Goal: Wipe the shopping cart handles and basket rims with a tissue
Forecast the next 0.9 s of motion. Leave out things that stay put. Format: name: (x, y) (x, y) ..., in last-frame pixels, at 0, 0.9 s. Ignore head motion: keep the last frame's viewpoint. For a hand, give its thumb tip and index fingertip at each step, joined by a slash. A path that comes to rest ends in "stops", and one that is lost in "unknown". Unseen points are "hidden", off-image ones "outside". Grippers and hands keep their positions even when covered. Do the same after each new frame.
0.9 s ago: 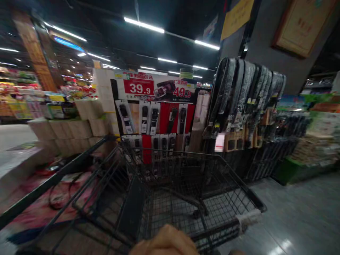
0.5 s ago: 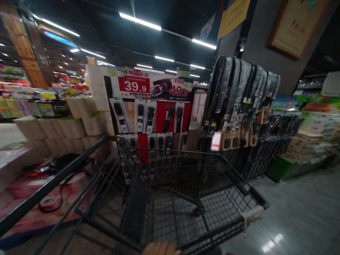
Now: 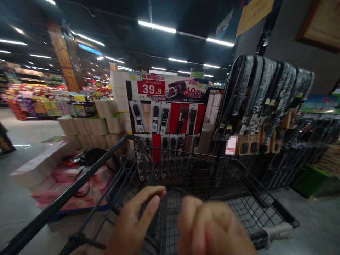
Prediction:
left hand: (158, 197)/(162, 194) (157, 84)/(160, 123)
right hand: (184, 202)/(166, 217) (201, 86)/(190, 123)

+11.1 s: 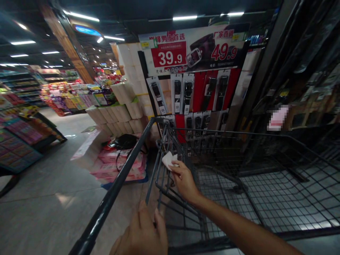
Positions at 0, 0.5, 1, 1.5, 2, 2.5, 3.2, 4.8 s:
white tissue: (169, 160) (180, 154) (167, 158) (190, 147) (171, 156) (170, 160) (179, 158) (184, 160)
right hand: (173, 170)/(164, 166) (182, 157)/(176, 158) (170, 170)/(160, 160) (184, 155)/(183, 151) (173, 178)/(159, 164) (177, 172)/(164, 168) (177, 164)/(178, 166) (189, 168)/(183, 167)

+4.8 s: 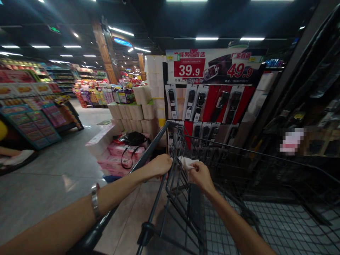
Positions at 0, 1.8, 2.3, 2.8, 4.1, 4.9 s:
white tissue: (188, 164) (171, 146) (179, 141) (178, 138) (185, 152) (190, 152)
right hand: (191, 172)/(186, 170) (179, 160)/(170, 143) (183, 152)/(175, 142) (175, 147)/(175, 140) (189, 165)/(181, 154) (187, 164)/(180, 158)

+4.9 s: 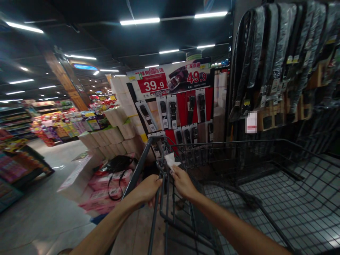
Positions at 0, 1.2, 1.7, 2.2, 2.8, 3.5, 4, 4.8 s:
white tissue: (171, 161) (179, 165) (179, 168) (189, 152) (184, 170) (170, 167) (174, 168) (241, 171)
cart's folding wire child seat with dark flap: (194, 212) (194, 212) (194, 212) (194, 212) (194, 212) (194, 212) (187, 194) (222, 187)
right hand: (171, 173)/(163, 170) (180, 177)/(180, 172) (173, 176)/(175, 175) (185, 164)/(185, 160) (176, 180)/(178, 178) (172, 182)/(164, 177) (167, 181)/(167, 175) (238, 168)/(241, 174)

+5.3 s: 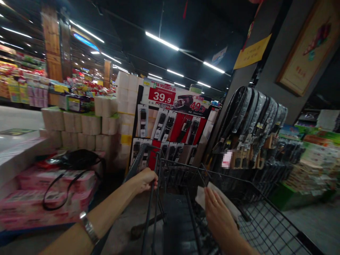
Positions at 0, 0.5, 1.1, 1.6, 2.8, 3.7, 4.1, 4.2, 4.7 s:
white tissue: (212, 198) (203, 214) (210, 206) (207, 204) (184, 175) (191, 185) (196, 176) (202, 174) (210, 197)
cart's folding wire child seat with dark flap: (197, 216) (198, 220) (198, 222) (198, 219) (198, 218) (196, 220) (197, 224) (199, 223) (201, 227)
left hand: (163, 172)/(161, 176) (165, 174)/(162, 178) (165, 177)/(161, 179) (164, 184)/(166, 174) (167, 204)/(164, 196) (169, 202)/(165, 195) (170, 200)/(167, 193) (170, 200)/(167, 193) (168, 204)/(166, 195)
right hand: (210, 211)/(200, 198) (198, 233)/(191, 220) (197, 230)/(197, 206) (187, 209)/(189, 201) (183, 182)/(184, 175) (184, 195)/(184, 188) (192, 190)/(191, 183) (194, 187)/(194, 180) (209, 220)/(206, 214)

